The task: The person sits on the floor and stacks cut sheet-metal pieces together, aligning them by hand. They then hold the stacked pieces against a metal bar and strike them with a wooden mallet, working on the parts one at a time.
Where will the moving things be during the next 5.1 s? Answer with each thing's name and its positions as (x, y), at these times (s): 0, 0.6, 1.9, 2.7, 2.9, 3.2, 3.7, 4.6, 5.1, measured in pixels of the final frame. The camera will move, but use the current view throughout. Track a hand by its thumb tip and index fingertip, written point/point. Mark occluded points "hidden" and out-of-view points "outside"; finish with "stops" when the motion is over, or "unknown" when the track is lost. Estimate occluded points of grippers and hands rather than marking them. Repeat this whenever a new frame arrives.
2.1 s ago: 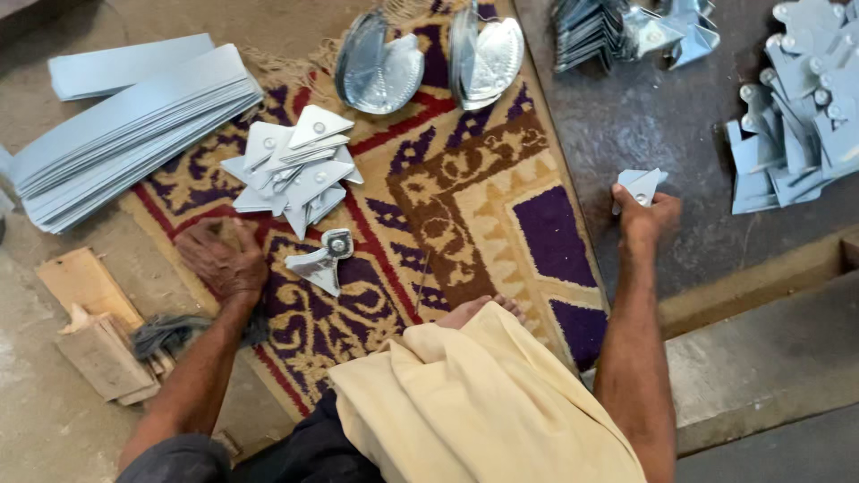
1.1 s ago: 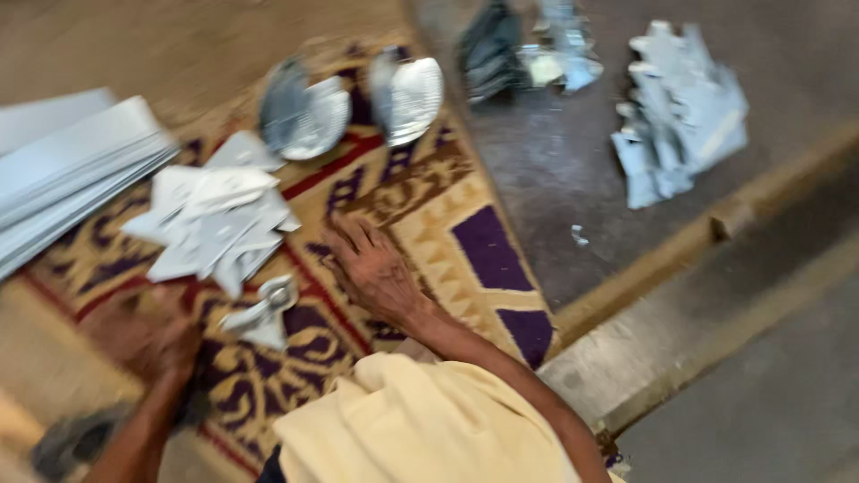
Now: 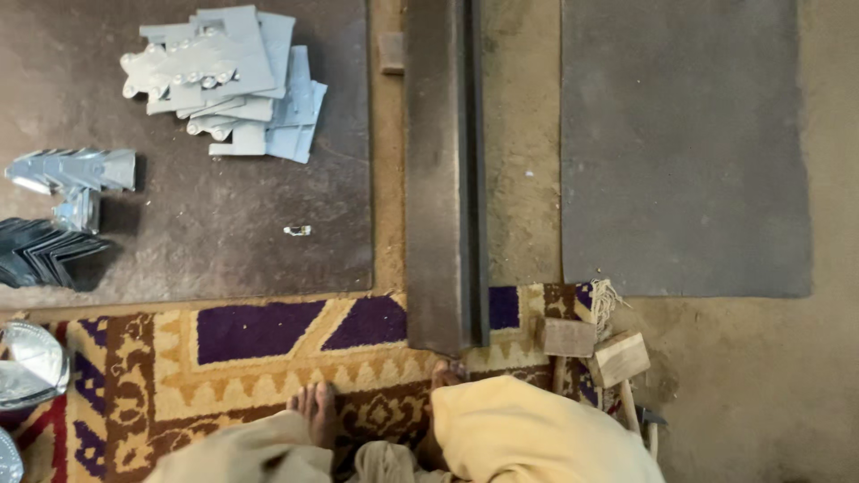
long steel bar: (443, 168) (443, 168) (442, 178) (471, 181) (496, 194) (494, 193) (501, 191) stops
left hand: (297, 425)/(269, 415) (394, 270)/(340, 235) (457, 274)/(404, 260) (463, 284)/(417, 261) (478, 281)/(443, 251) (469, 275)/(438, 253) (308, 88)/(247, 58) (266, 129)/(188, 78) (291, 114)/(223, 76)
right hand: (481, 398)/(487, 403) (490, 407)/(495, 415) (398, 374)/(408, 367) (423, 369)/(436, 361) (424, 372)/(449, 360) (411, 364)/(440, 357) (514, 331)/(514, 330) (555, 370)/(571, 374) (538, 363)/(553, 356)

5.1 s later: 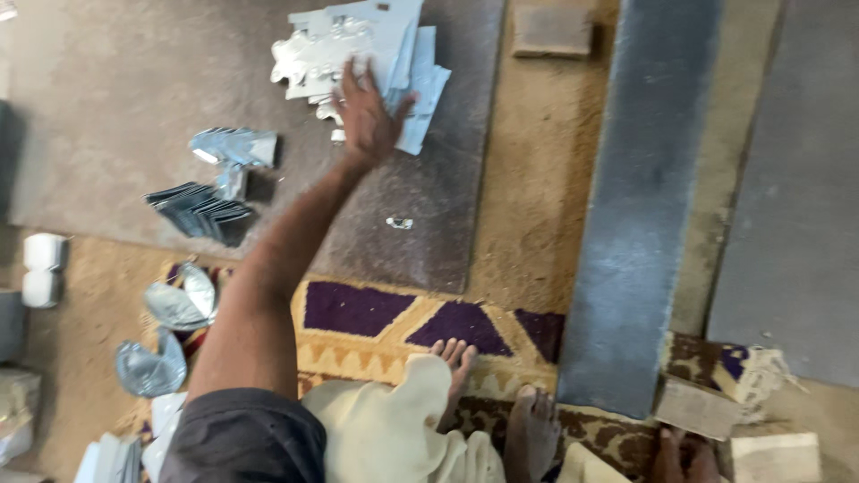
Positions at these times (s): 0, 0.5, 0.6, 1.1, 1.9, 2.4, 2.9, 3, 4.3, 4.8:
notched sheet-metal plate pair: hidden hidden hidden (363, 53) (418, 155) (411, 167) (402, 175) (413, 204) (587, 289) (511, 294)
left hand: (415, 98)/(359, 58) (287, 159)/(258, 119) (273, 170)/(254, 125) (342, 68)/(318, 46) (432, 178)/(415, 137) (401, 185)/(357, 142) (394, 165)/(375, 170) (409, 193)/(398, 196) (550, 362)/(525, 251) (491, 310)/(473, 244)
right hand: (647, 414)/(670, 412) (522, 405)/(531, 394) (521, 403)/(530, 392) (521, 406)/(531, 400) (617, 416)/(633, 413) (654, 432)/(674, 442) (664, 436)/(670, 428) (683, 424)/(694, 423) (516, 375)/(534, 308) (523, 327)/(521, 295)

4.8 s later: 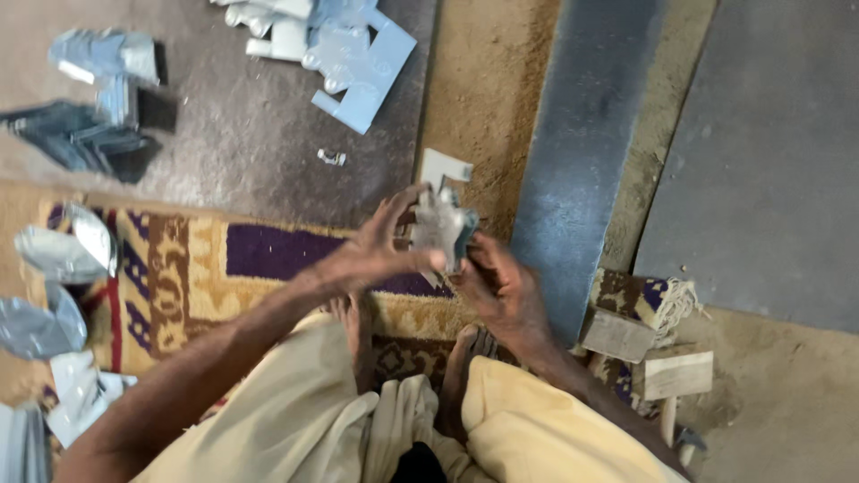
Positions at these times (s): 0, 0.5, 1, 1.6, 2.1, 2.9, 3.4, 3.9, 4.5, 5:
notched sheet-metal plate pair: (442, 225) (405, 200) (409, 169) stops
notched sheet-metal plate pair: (360, 64) (360, 64) (359, 54) (363, 79) (439, 227) (424, 196) (357, 150) stops
notched sheet-metal plate pair: outside outside outside outside outside outside outside (286, 41) (367, 189) (370, 207)
left hand: (430, 249)/(415, 181) (388, 206)/(395, 170) (386, 115)/(376, 76) (386, 107)/(370, 105) (464, 286)/(441, 174) (380, 174)/(383, 163) outside unknown
right hand: (464, 266)/(464, 235) (472, 252)/(476, 223) (414, 287)/(410, 262) (460, 278)/(481, 240) (443, 305)/(461, 258) (513, 247)/(518, 221) (438, 286)/(441, 271) (510, 315)/(513, 274) (401, 233)/(411, 204) (378, 243)/(393, 204)

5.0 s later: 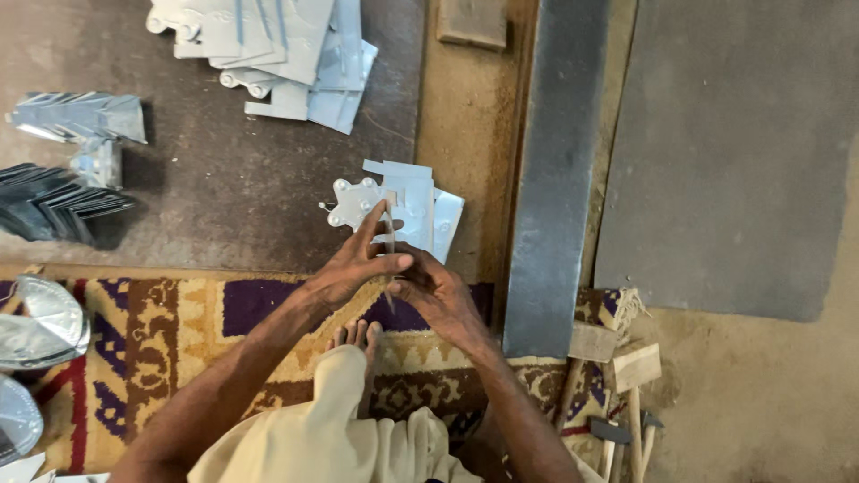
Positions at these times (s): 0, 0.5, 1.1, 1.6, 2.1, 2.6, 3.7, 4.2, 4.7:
notched sheet-metal plate pair: (391, 252) (399, 249) (396, 250) (416, 259) (410, 262) (404, 261) (419, 268) (418, 265) (428, 237)
left hand: (403, 262)/(382, 204) (410, 271)/(384, 202) (406, 271)/(385, 203) (429, 295)/(405, 204) (421, 295)/(398, 210) (426, 300)/(395, 205) (418, 283)/(406, 210) (434, 295)/(402, 212) (376, 218)/(345, 189)
right hand: (394, 285)/(396, 247) (404, 290)/(402, 260) (411, 287)/(406, 263) (442, 265)/(434, 245) (442, 266)/(430, 251) (428, 271)/(423, 254) (434, 300)/(442, 258) (439, 305)/(436, 262) (488, 261)/(496, 232)

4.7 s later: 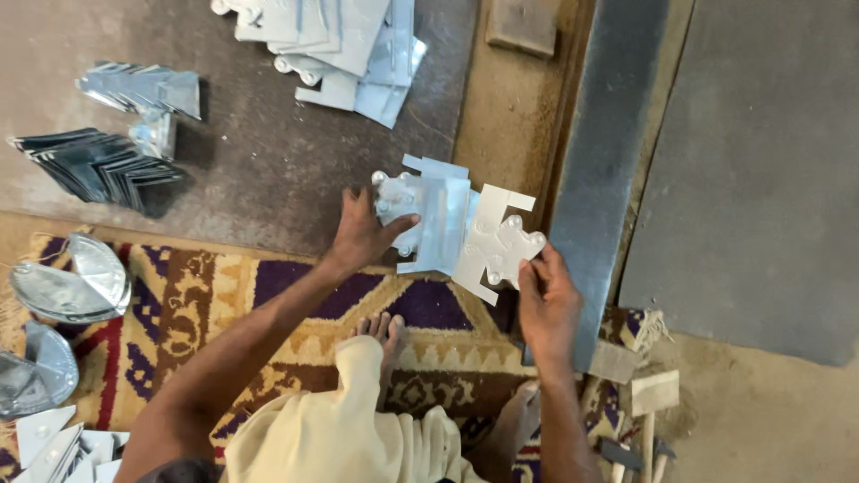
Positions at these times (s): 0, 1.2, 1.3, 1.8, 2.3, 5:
notched sheet-metal plate pair: (459, 236) (423, 232) (434, 236) (427, 254) (430, 250) (411, 234)
left hand: (407, 214)/(379, 182) (393, 222)/(399, 226) (419, 240)/(405, 219) (440, 278)/(418, 200) (438, 272)/(424, 202) unknown
right hand: (516, 266)/(526, 239) (452, 262)/(455, 241) (455, 266)/(453, 246) (425, 301)/(436, 258) (432, 294)/(439, 260) (426, 294)/(436, 270)

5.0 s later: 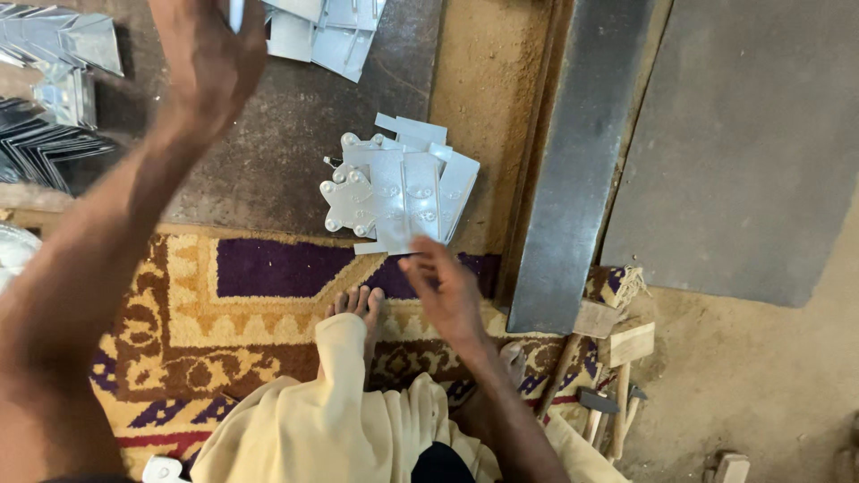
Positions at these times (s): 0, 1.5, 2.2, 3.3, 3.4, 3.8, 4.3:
notched sheet-metal plate pair: hidden (403, 214) (397, 194) (409, 175) stops
notched sheet-metal plate pair: hidden (213, 24) (213, 24) (395, 214) (390, 219) (397, 228) (398, 228)
right hand: (406, 265)/(416, 239) (473, 252)/(469, 231) (418, 256)/(428, 226) (415, 252)/(414, 232) (406, 268)/(409, 237) (403, 267)/(402, 241) (410, 263)/(408, 234)

